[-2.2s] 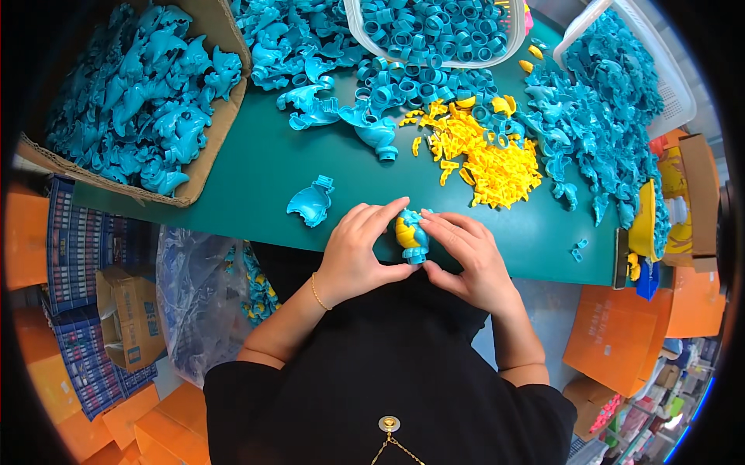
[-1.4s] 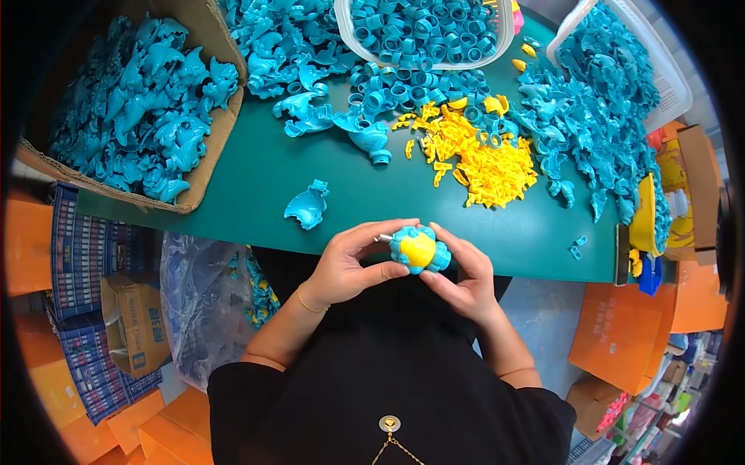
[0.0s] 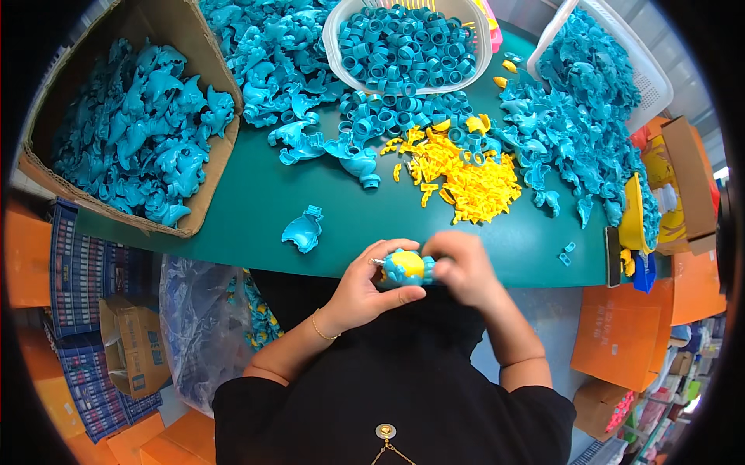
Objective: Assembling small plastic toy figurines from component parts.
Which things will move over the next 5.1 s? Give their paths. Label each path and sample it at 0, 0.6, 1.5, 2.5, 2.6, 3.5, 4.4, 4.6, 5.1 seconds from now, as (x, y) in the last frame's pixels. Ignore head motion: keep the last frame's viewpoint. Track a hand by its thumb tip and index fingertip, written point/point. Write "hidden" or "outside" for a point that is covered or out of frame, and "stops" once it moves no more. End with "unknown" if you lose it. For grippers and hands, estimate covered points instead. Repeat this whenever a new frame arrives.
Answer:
teal and yellow dinosaur figurine: (406, 269) (372, 252) (364, 283) (232, 231) stops
teal dinosaur body half: (303, 230) (303, 230) (303, 230) (340, 230) (375, 249) (390, 264) (392, 266) (389, 265) (395, 266)
small yellow spine strip: hidden hidden hidden hidden (458, 205) (398, 241) (398, 249) (399, 250) (404, 252)
teal plastic ring cap: hidden (449, 199) (394, 282) (228, 213) stops
left hand: (418, 298)/(412, 244) (386, 271)/(382, 232) (386, 306)/(376, 258) (335, 253)/(337, 236) (361, 264)/(367, 257) (399, 275)/(388, 242) (403, 297)/(388, 240) stops
right hand: (424, 267)/(429, 255) (451, 218)/(450, 193) (402, 302)/(404, 279) (470, 214)/(475, 201) (462, 210)/(464, 199) (400, 250)/(398, 235) (407, 257)/(403, 248) (407, 260)/(401, 246) (413, 173)/(416, 166)

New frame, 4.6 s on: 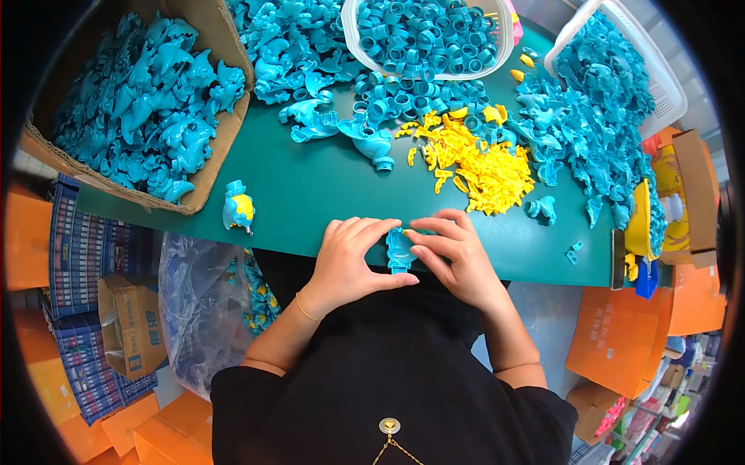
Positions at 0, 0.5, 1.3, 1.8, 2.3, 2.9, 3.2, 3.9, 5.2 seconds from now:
yellow belly piece: (491, 114) (491, 114) (491, 114) (491, 114) (491, 114) (493, 115) (501, 137) (516, 167) (399, 240)
left hand: (411, 283)/(398, 224) (412, 286)/(403, 224) (406, 289)/(401, 213) (408, 289)/(403, 211) (410, 288)/(408, 219) (410, 288)/(406, 226) (406, 280)/(404, 221) (411, 278)/(406, 220) (413, 267)/(405, 214)
right hand: (418, 246)/(413, 231) (428, 158)/(432, 152) (425, 217)/(415, 207) (420, 238)/(408, 231) (420, 237)/(421, 215) (487, 113)/(498, 103) (487, 137)/(490, 122) (495, 171)/(505, 148) (404, 243)/(404, 231)

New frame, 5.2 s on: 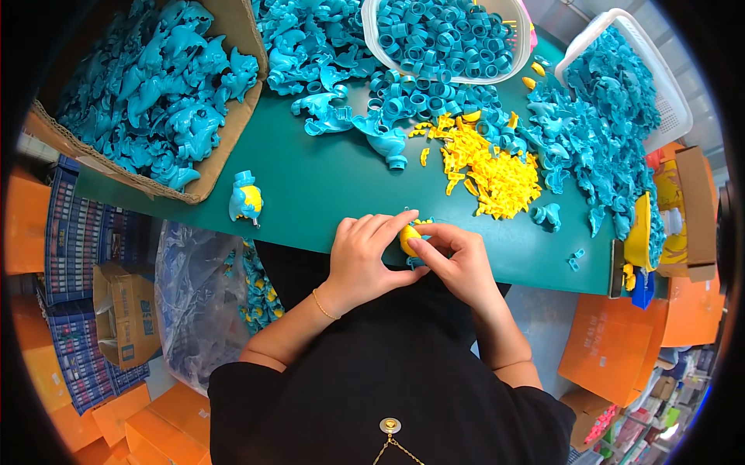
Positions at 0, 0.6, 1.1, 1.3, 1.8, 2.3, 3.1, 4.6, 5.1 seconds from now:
teal dinosaur body half: (416, 258) (420, 241) (419, 241) (419, 241) (418, 243) (420, 253) (417, 262) stops
teal dinosaur body half: (547, 215) (547, 215) (535, 231) (532, 234) (485, 250) (464, 261) (427, 201) stops
teal dinosaur outer shell half: hidden hidden hidden hidden hidden hidden (552, 183) (423, 257) (425, 258)
yellow belly piece: (410, 239) (409, 243) (410, 241) (410, 242) (409, 244) (409, 252) (405, 261) (411, 253) (412, 255)
small yellow spine strip: (424, 222) (423, 225) (421, 224) (423, 225) (422, 226) (426, 237) (423, 246) hidden hidden
small metal pin: hidden (406, 211) (407, 210) (408, 210) (406, 212) (411, 221) (411, 229) hidden hidden
left hand: (420, 267)/(416, 213) (413, 271)/(416, 217) (412, 272)/(414, 215) (412, 272)/(414, 215) (411, 272)/(413, 216) (409, 280)/(415, 223) (403, 294)/(414, 235) (408, 286)/(420, 225) (406, 285)/(420, 225)
right hand: (413, 243)/(413, 231) (513, 220)/(532, 208) (543, 246)/(556, 222) (527, 258)/(537, 225) (527, 250)/(535, 218) (465, 281)/(477, 251) (544, 183)/(554, 169) (408, 297)/(430, 245) (412, 296)/(433, 248)

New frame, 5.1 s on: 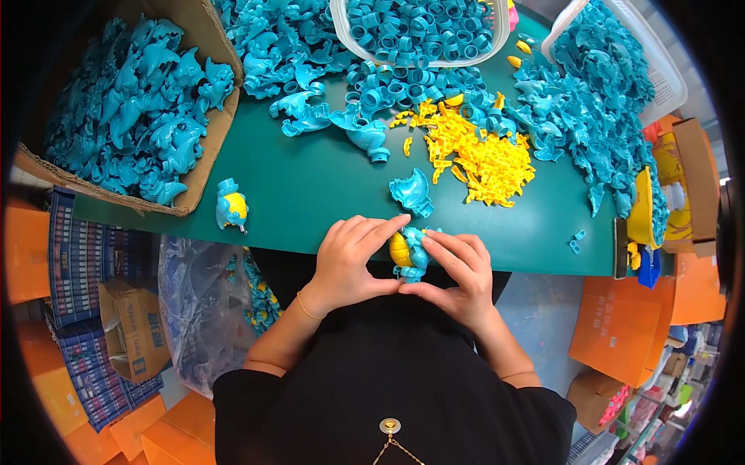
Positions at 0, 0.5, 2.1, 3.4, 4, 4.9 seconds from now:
teal dinosaur body half: (406, 258) (404, 254) (401, 257) (381, 246) (380, 246) (368, 255)
teal dinosaur outer shell half: (416, 251) (411, 248) (403, 251) (378, 258) (373, 257) (362, 266)
yellow belly piece: (399, 249) (398, 246) hidden (373, 236) (374, 241) (368, 251)
teal plastic ring cap: hidden hidden hidden (499, 129) (416, 260) (389, 249)
small metal pin: hidden hidden hidden (348, 234) (347, 236) (339, 256)
left hand: (399, 279)/(407, 218) (397, 277)/(406, 215) (416, 275)/(412, 232) (369, 251)/(382, 214) (392, 263)/(381, 223) (384, 259)/(369, 232)
right hand: (405, 290)/(422, 239) (414, 284)/(415, 233) (416, 278)/(419, 233) (491, 139)/(504, 122) (416, 275)/(424, 252) (403, 280)/(407, 254)

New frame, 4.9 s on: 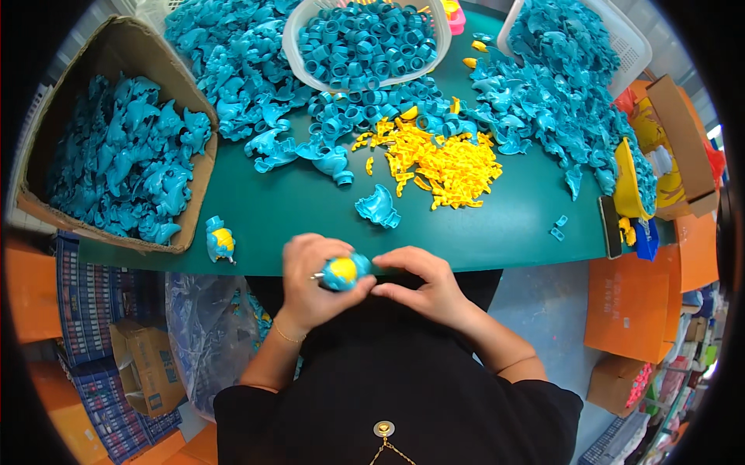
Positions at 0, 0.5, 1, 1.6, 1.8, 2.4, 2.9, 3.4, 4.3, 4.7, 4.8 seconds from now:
teal dinosaur body half: (343, 272) (236, 248) hidden hidden hidden hidden hidden hidden hidden hidden hidden
teal dinosaur body half: (377, 207) (377, 207) (377, 222) (372, 234) (372, 234) (373, 229) (373, 228) (375, 235) stops
teal dinosaur outer shell half: (339, 282) (239, 255) hidden hidden hidden hidden hidden hidden hidden hidden hidden
yellow belly piece: (342, 269) (231, 242) hidden hidden hidden hidden hidden hidden hidden hidden hidden
small yellow spine strip: hidden hidden hidden (404, 184) (391, 208) (385, 212) (386, 212) (393, 217) stops
teal plastic ring cap: (362, 264) (243, 232) hidden hidden hidden hidden hidden hidden hidden hidden hidden
small metal pin: (317, 276) (224, 261) hidden hidden hidden hidden hidden hidden hidden hidden hidden
small metal pin: hidden hidden hidden hidden hidden hidden hidden hidden (389, 167) (392, 215) (389, 215)
left hand: (360, 275)/(340, 250) (248, 255)/(228, 237) (276, 339)/(264, 324) (275, 319)/(268, 312) (249, 296)/(241, 295) (392, 256)/(361, 201) (395, 255)/(369, 207) (396, 264)/(374, 212) stops
right hand: (381, 292)/(381, 267) (400, 246)/(402, 230) (382, 250)/(381, 232) (417, 189)/(419, 185) (404, 211)/(404, 206) (400, 225)/(394, 214) (404, 227)/(394, 215) (412, 167)/(409, 160) (402, 176)/(395, 170) (398, 219)/(392, 212) (398, 218)/(392, 213)

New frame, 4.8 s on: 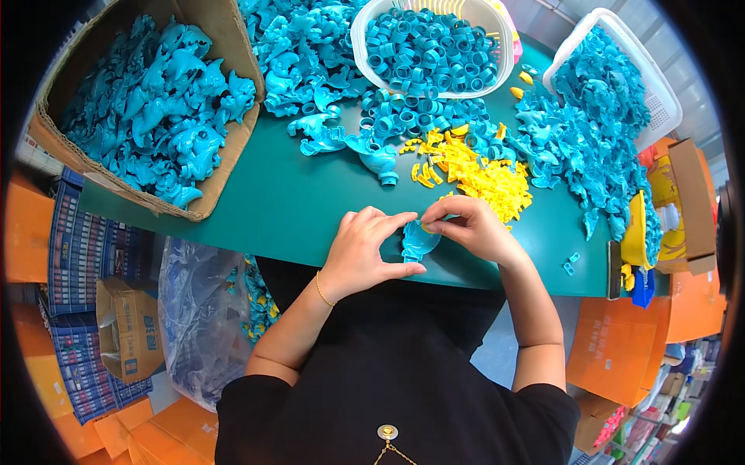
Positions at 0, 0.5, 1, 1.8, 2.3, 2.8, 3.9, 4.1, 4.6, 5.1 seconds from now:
teal dinosaur body half: (419, 241) (419, 241) (416, 241) (421, 244) (420, 255) (414, 257) (423, 246) stops
teal dinosaur outer shell half: hidden hidden hidden hidden hidden hidden hidden (552, 192) (547, 216) (544, 215)
yellow belly piece: (501, 130) (501, 130) (501, 130) (506, 134) (421, 242) (412, 242) (421, 245) stops
right hand: (430, 228)/(426, 221) (419, 220)/(421, 218) (417, 228)/(420, 222) (507, 148)/(506, 138) (423, 243)/(422, 226) (420, 246)/(421, 233) (524, 195)/(526, 182) (539, 187)/(547, 180) (549, 212)/(553, 209) (544, 226)/(549, 216)

